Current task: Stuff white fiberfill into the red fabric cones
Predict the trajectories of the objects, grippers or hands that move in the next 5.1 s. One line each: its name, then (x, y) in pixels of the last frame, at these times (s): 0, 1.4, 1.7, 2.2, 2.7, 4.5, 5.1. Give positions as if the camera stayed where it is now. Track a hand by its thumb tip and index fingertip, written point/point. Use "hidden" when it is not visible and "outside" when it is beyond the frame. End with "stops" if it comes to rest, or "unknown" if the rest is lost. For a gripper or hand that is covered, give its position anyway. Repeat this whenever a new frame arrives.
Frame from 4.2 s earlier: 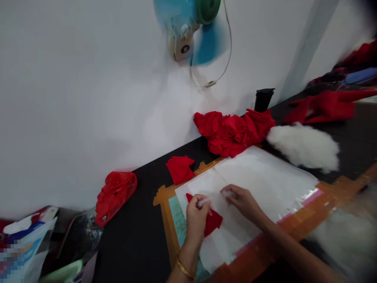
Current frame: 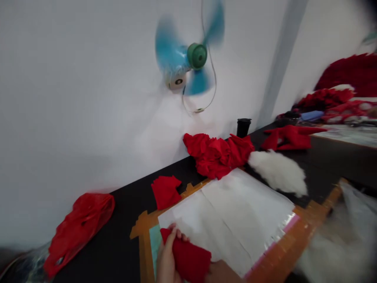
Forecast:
red fabric cone: (188, 258) hidden (181, 243) stops
large white fiberfill clump: (278, 171) (237, 177) (228, 188) (234, 185) (245, 186) (248, 184) (248, 184)
right hand: (192, 275)/(188, 269) (255, 185)/(248, 179) (245, 197)/(233, 192) (245, 197)/(236, 180) (231, 194)/(217, 180) (203, 212)/(201, 184) (213, 214)/(207, 196)

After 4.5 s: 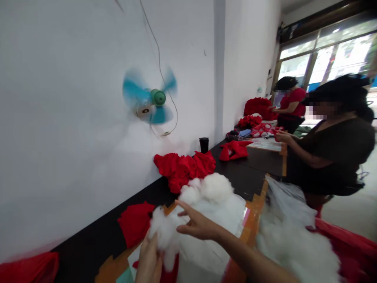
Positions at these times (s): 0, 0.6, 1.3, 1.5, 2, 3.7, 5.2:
small white fiberfill tuft: hidden (178, 237) (184, 235) (181, 228) (183, 234) (177, 242) (180, 237)
right hand: (178, 229)/(174, 202) (186, 228)/(181, 212) (187, 218)/(186, 218) (195, 212)/(193, 211) (194, 216)/(193, 216) (186, 230)/(186, 231) (186, 245)/(180, 237)

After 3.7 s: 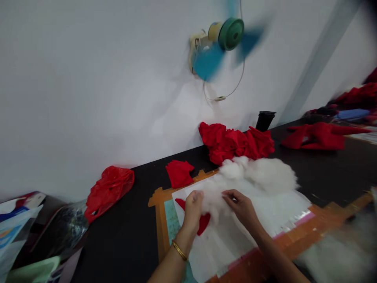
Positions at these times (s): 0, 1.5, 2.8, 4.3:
small white fiberfill tuft: (213, 200) (217, 198) (217, 194) (234, 202)
left hand: (205, 191)/(204, 198) (215, 208)/(214, 200) (212, 205)/(213, 202) (200, 220)/(203, 220)
right hand: (224, 195)/(223, 196) (222, 207)/(216, 198) (216, 193)/(220, 180) (233, 205)/(229, 198)

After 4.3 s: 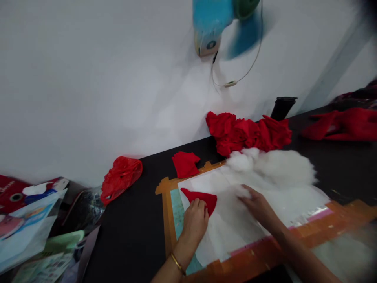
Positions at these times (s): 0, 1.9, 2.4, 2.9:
red fabric cone: (201, 200) hidden hidden (195, 205)

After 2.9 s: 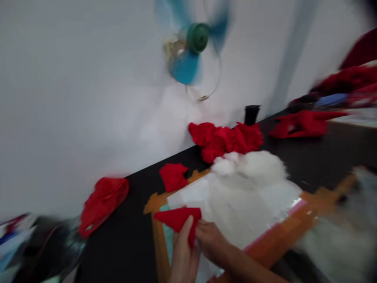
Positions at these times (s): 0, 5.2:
left hand: (190, 217)/(189, 214) (170, 212)/(175, 210)
right hand: (191, 235)/(179, 231) (198, 245)/(183, 239)

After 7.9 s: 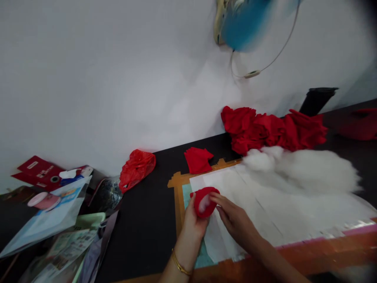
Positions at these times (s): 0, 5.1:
red fabric cone: (205, 202) (215, 214)
right hand: (222, 209)/(210, 199) (223, 227)/(213, 224)

